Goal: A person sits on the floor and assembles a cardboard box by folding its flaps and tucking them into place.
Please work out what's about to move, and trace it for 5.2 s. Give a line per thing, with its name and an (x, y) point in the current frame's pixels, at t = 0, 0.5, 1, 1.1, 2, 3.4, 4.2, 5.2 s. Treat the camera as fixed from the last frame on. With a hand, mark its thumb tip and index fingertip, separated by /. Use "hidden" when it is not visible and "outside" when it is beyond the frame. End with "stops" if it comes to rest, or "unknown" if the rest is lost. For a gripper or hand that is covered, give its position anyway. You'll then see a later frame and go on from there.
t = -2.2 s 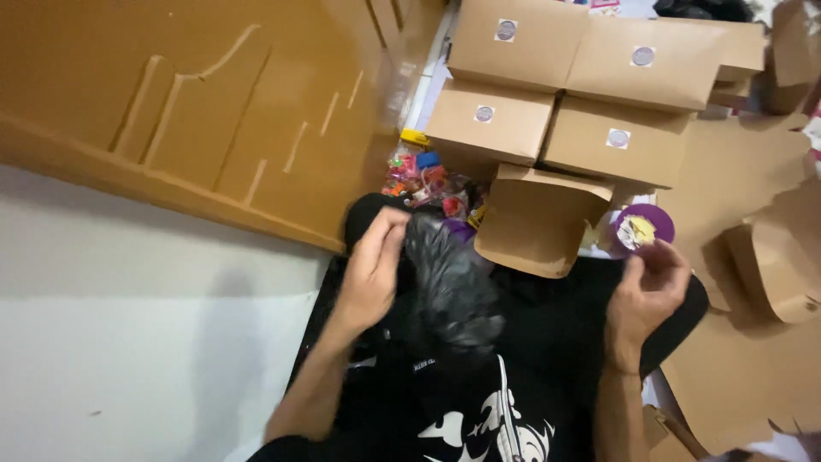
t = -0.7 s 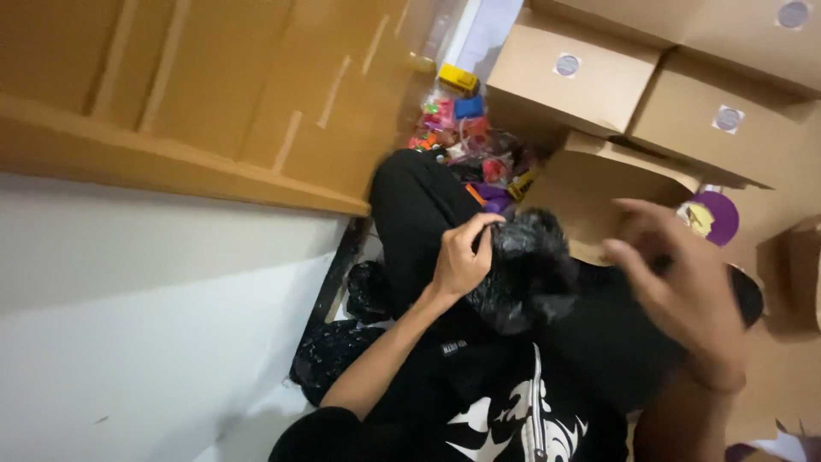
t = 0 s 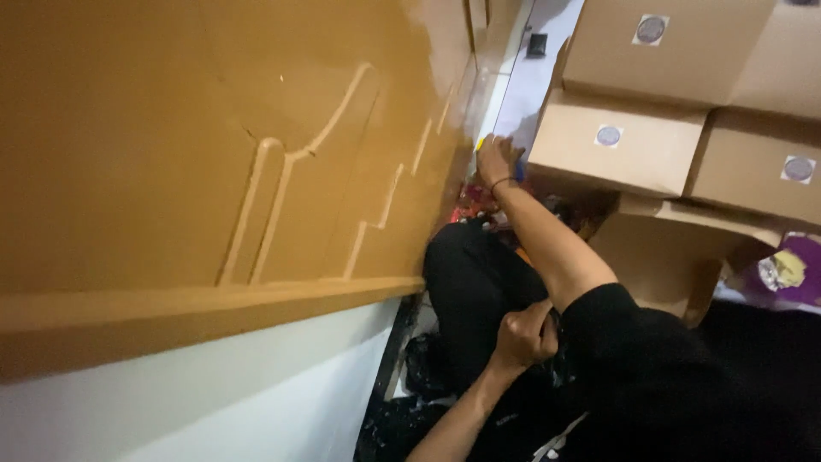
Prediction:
black plastic bag: (559, 359) (559, 357) (603, 351) (630, 344) (784, 308) (699, 327) (642, 267) (634, 267)
yellow toy car: (482, 145) (482, 137) (711, 312) outside (757, 358) hidden hidden hidden
left hand: (545, 312)/(558, 299) (543, 306)/(553, 307) (577, 262)/(590, 248) (624, 245)/(643, 233) (771, 249)/(791, 253) (696, 315)/(720, 306) (616, 269)/(599, 269) (606, 284)/(562, 265)
right hand: (489, 145)/(493, 141) (484, 161)/(495, 138) (720, 331)/(698, 262) outside/(775, 339) (799, 368)/(741, 320) (691, 341)/(711, 291) (653, 293)/(658, 252) (696, 268)/(736, 229)

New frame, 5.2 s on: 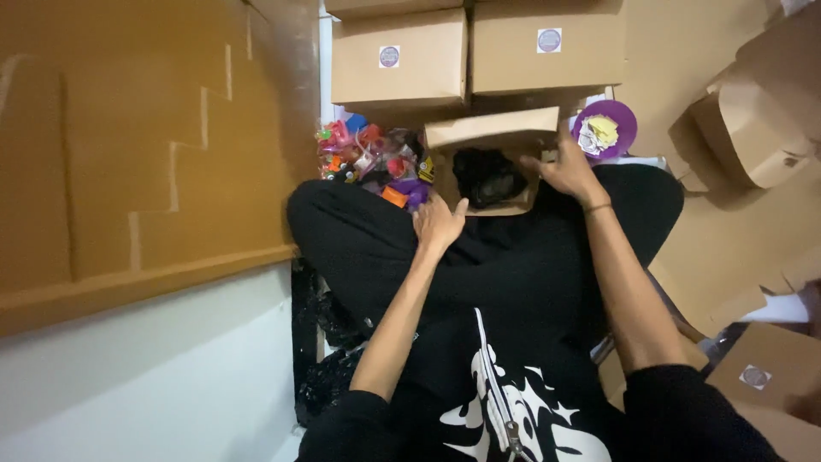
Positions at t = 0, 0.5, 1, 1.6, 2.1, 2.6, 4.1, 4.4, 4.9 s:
black plastic bag: (488, 177) (486, 191) (453, 209) (435, 206) (450, 186) hidden hidden hidden hidden
cardboard box with round sticker: (490, 162) (493, 182) (435, 261) (416, 238) (438, 275) (451, 349) (470, 343) (476, 335) (458, 320)
left hand: (466, 200)/(432, 195) (429, 220)/(413, 188) (368, 248)/(430, 189) (360, 200)/(431, 142) (424, 216)/(493, 178) (482, 283)/(488, 215) (494, 327)/(464, 248) (495, 312)/(473, 242) (419, 260)/(428, 192)
right hand: (523, 162)/(546, 117) (569, 187)/(547, 160) (535, 302)/(529, 237) (564, 247)/(546, 216) (526, 321)/(527, 274) (497, 284)/(486, 176) (527, 277)/(508, 241) (512, 252)/(491, 237) (450, 271)/(457, 173)

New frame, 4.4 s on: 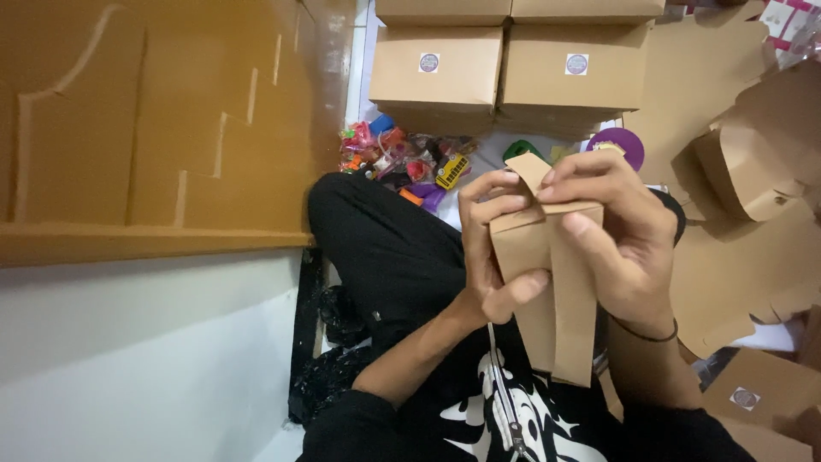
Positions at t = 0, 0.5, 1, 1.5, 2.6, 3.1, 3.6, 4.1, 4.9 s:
cardboard box with round sticker: (549, 263) (528, 252) (476, 174) (536, 163) (472, 230) (480, 187) (491, 188) stops
left hand: (539, 272)/(524, 207) (470, 222)/(481, 162) (381, 170)/(392, 128) (489, 173)/(436, 135) (443, 254)/(416, 227) (448, 203)/(431, 181) (474, 192)/(487, 159) (528, 156)/(531, 155) (547, 158)/(542, 156)
right hand: (566, 212)/(544, 201) (514, 219)/(521, 138) (528, 240)/(535, 234) (606, 215)/(605, 224) (548, 258)/(541, 216) (539, 169)/(540, 160) (538, 163)/(536, 161) (539, 163)/(537, 163) (549, 177)/(551, 169)

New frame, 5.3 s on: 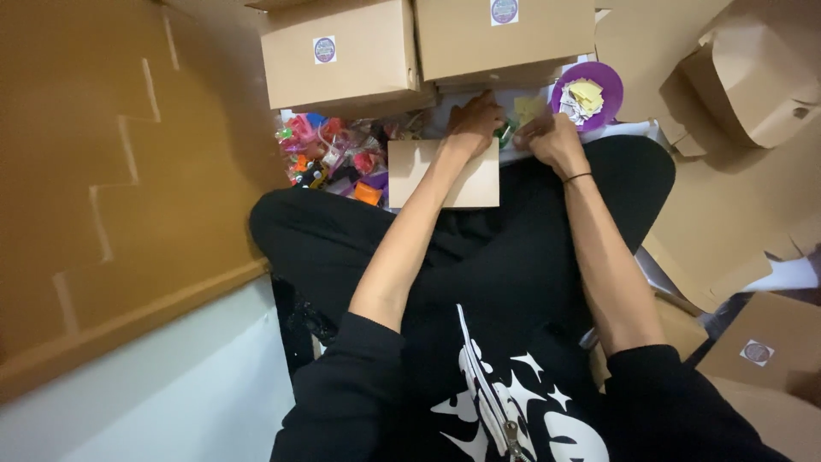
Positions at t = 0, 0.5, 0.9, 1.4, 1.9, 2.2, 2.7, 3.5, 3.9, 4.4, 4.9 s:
cardboard box with round sticker: (444, 173) (444, 173) (444, 173) (444, 173) (444, 167) (405, 209) (313, 162) (325, 143) (325, 154) (333, 163) (334, 166)
left hand: (506, 120)/(502, 121) (510, 126)/(500, 127) (502, 119)/(501, 128) (481, 117)/(486, 108) (406, 185)/(380, 169) (372, 272)/(313, 205) (306, 249)/(256, 211) (317, 208)/(233, 187) (326, 220)/(232, 198) (352, 236)/(241, 212) (366, 249)/(239, 232)
right hand: (516, 141)/(515, 130) (515, 139)/(518, 131) (525, 131)/(527, 129) (487, 152)/(506, 147) (483, 170)/(510, 152) (470, 212)/(516, 159) (568, 209)/(573, 198) (379, 233)/(404, 191) (385, 219)/(434, 209) (377, 220)/(462, 214) (379, 217)/(468, 213)

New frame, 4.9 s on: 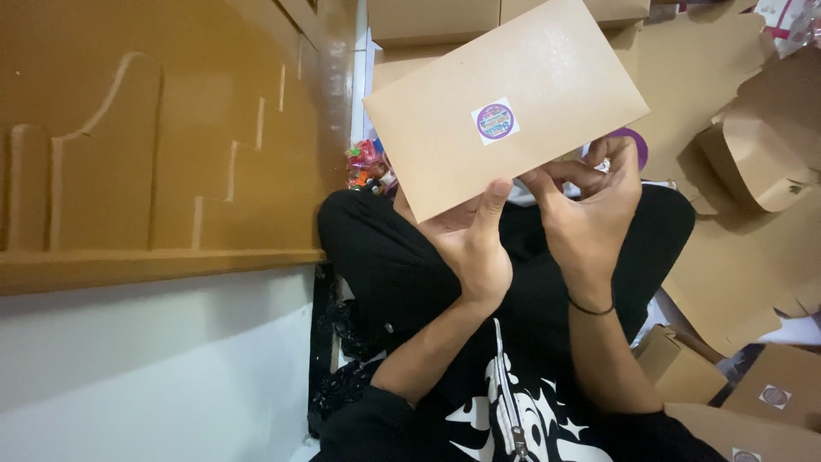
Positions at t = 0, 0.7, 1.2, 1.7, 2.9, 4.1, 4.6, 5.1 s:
cardboard box with round sticker: (505, 110) (529, 116) (552, 163) (547, 134) (578, 54) (569, 70) stops
flat cardboard box blank: (748, 267) (748, 267) (748, 267) (748, 267) (748, 267) (757, 266) (793, 276) outside
left hand: (509, 176)/(406, 161) (501, 178)/(432, 159) (503, 207)/(468, 180) (513, 186)/(463, 151) (514, 112)/(493, 86) (363, 199)/(359, 201) (364, 188)/(356, 192) (388, 223)/(388, 215)
right hand: (515, 161)/(583, 162) (529, 175)/(581, 129) (541, 222)/(615, 177) (677, 163)/(673, 143) (608, 112)/(659, 57) (764, 291)/(811, 317) outside outside

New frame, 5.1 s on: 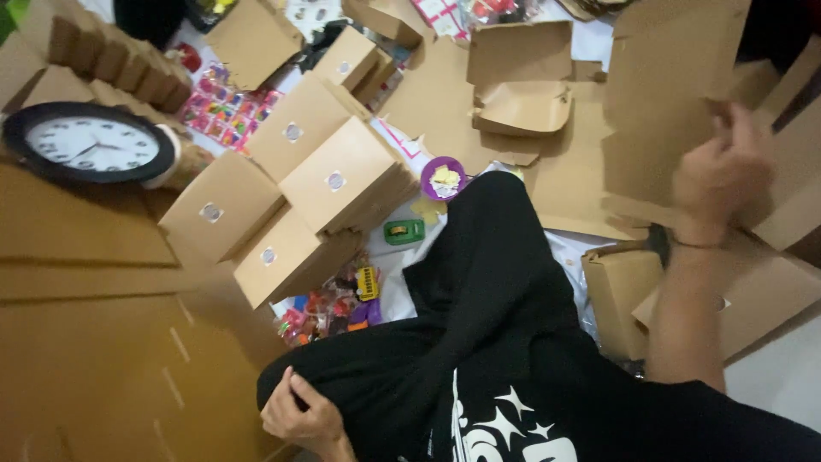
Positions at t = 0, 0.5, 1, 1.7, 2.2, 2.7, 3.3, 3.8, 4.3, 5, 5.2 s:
flat cardboard box blank: (667, 109) (466, 241) (411, 339) (386, 314) (388, 311) (386, 314) (366, 337) (359, 337) (354, 360) stops
left hand: (291, 378)/(290, 371) (315, 451)/(311, 384) (326, 399)/(357, 367) (351, 376)/(352, 359) (340, 386)/(341, 362) (341, 390)/(340, 366) (335, 305)/(291, 290) (343, 279)/(341, 273) (340, 298)/(341, 293) (352, 304)/(352, 304) (352, 305)/(350, 307)
right hand: (726, 118)/(718, 108) (515, 177)/(496, 186) (415, 271)/(399, 275) (436, 262)/(427, 235) (445, 249)/(435, 245) (433, 267)/(422, 249) (412, 284)/(385, 274) (371, 267)/(353, 262) (383, 298)/(364, 298) (372, 294)/(388, 265) (371, 296)/(394, 262)

